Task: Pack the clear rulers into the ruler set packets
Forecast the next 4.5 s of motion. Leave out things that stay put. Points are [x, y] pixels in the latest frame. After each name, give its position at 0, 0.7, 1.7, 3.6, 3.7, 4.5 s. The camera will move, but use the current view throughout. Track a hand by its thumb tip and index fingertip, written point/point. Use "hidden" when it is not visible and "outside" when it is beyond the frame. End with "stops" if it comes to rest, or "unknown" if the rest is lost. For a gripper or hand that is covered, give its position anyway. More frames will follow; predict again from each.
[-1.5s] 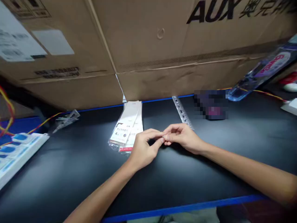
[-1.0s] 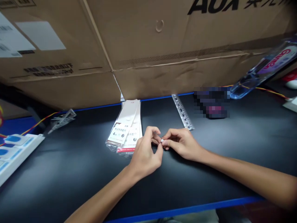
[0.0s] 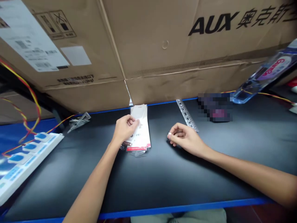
small white snap button: [170, 134] hidden hidden [200, 138] stops
ruler set packet with brown stripe: [135, 126] [139, 126] [138, 131] [139, 128] [139, 130] [149, 128]
left hand: [137, 121]/[135, 123] [141, 123]/[138, 125] [147, 121]/[143, 125] [146, 125]/[140, 119] [146, 125]/[135, 116] [148, 119]/[150, 117]
right hand: [168, 136]/[172, 135] [173, 137]/[168, 132] [197, 142]/[195, 145] unknown

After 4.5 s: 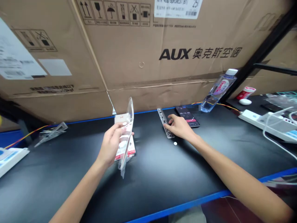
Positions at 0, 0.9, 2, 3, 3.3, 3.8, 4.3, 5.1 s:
ruler set packet with brown stripe: [128, 136] [142, 141] [136, 137] [131, 136] [129, 135] [130, 134] [131, 132] [141, 139]
clear stencil ruler: [165, 123] [157, 129] [151, 138] [150, 141] [152, 143] [154, 146] [151, 147] [145, 137]
left hand: [127, 127]/[130, 125] [144, 139]/[136, 131] [136, 138]/[130, 130] unknown
right hand: [165, 125]/[167, 119] [156, 142]/[162, 140] [150, 145]/[153, 144] [148, 146]/[150, 142] [151, 150]/[147, 129] [157, 154]/[147, 140] [152, 149]/[145, 131] [151, 172]/[142, 134]

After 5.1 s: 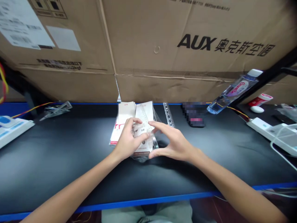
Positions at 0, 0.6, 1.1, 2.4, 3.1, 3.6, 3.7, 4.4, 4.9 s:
ruler set packet with brown stripe: [144, 129] [141, 136] [138, 135] [141, 136] [143, 131] [145, 137] [146, 137] [147, 130] [151, 125]
clear stencil ruler: [149, 127] [144, 132] [140, 132] [144, 128] [144, 124] [147, 129] [147, 129] [146, 125] [148, 120]
left hand: [147, 133]/[142, 124] [148, 132]/[142, 125] [152, 135]/[143, 124] [152, 136]/[143, 120] [149, 129]/[146, 127] [154, 137]/[152, 132] [155, 138]/[154, 133] [154, 139]/[153, 132] [150, 137]/[148, 124]
right hand: [150, 162]/[147, 123] [151, 157]/[148, 140] [150, 164]/[152, 155] [155, 133]/[151, 127] [161, 130]/[154, 123] [157, 131]/[151, 127] [157, 132]/[151, 129] [168, 121]/[170, 114] [176, 118]/[174, 114]

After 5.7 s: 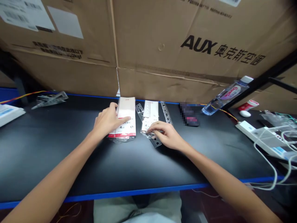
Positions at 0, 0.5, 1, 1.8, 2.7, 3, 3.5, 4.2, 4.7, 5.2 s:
ruler set packet with red stripe: [125, 118] [142, 128] [143, 121] [128, 115] [143, 126] [145, 128] [146, 127] [143, 126] [149, 131] [149, 127]
clear stencil ruler: [148, 125] [155, 111] [149, 114] [153, 133] [149, 124] [150, 126] [149, 127] [142, 121] [147, 123] [149, 121]
left hand: [131, 117]/[118, 108] [143, 118]/[139, 116] [142, 117]/[138, 114] [135, 111]/[125, 110] [148, 122]/[143, 117] [151, 125]/[147, 118] [153, 130]/[147, 118] [149, 128]/[143, 117] [155, 135]/[150, 122] [152, 135]/[153, 120]
right hand: [155, 130]/[148, 133] [149, 133]/[152, 118] [157, 130]/[152, 120] [153, 135]/[154, 133] [153, 127]/[156, 126] [153, 126]/[157, 129] [154, 126]/[157, 124] [150, 150]/[145, 131] [155, 128]/[149, 128] [155, 129]/[149, 127]

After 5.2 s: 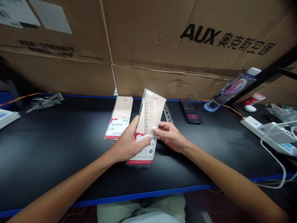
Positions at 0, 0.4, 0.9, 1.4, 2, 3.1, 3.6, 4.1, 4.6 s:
ruler set packet with red stripe: [148, 128] [151, 130] [160, 118] [152, 120] [153, 112] [151, 116] stops
ruler set packet with red stripe: [120, 118] [120, 118] [120, 118] [120, 118] [120, 118] [120, 116] [126, 106] [152, 113] [151, 117]
clear stencil ruler: [148, 121] [152, 123] [158, 114] [147, 117] [150, 107] [148, 113] [148, 113] hidden hidden
clear stencil ruler: [168, 114] [167, 112] [166, 111] [166, 110] [168, 115] [166, 106] [157, 112] [161, 129] [163, 130]
left hand: [151, 136]/[152, 120] [154, 142]/[156, 127] [160, 143]/[158, 136] [155, 137]/[150, 142] [152, 130]/[149, 136] [125, 117]/[118, 114] [128, 115]/[128, 113] [148, 134]/[158, 130] [148, 131]/[142, 115]
right hand: [154, 130]/[148, 128] [157, 137]/[152, 131] [164, 111]/[160, 112] [163, 116]/[162, 111] [168, 117]/[171, 110] [168, 112]/[170, 111] [161, 119]/[162, 116] [157, 129]/[150, 125] [156, 122]/[155, 124]

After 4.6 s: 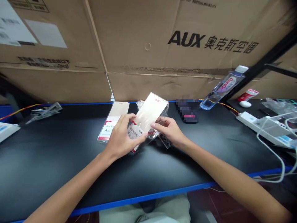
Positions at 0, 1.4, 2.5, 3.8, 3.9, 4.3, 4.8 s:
ruler set packet with red stripe: [145, 121] [148, 122] [135, 117] [141, 127] [141, 128] [143, 128] [142, 124]
clear stencil ruler: [157, 132] [162, 135] [164, 117] [147, 122] [145, 123] [146, 124] [144, 120]
left hand: [144, 134]/[137, 119] [134, 124]/[138, 118] [132, 129]/[136, 115] [143, 142]/[147, 122] [144, 142]/[146, 122] [142, 144]/[148, 124] [143, 137]/[145, 119]
right hand: [151, 125]/[150, 127] [152, 123]/[150, 123] [162, 116]/[162, 110] [149, 132]/[146, 123] [147, 142]/[141, 133] [143, 148]/[141, 137] [155, 131]/[150, 121]

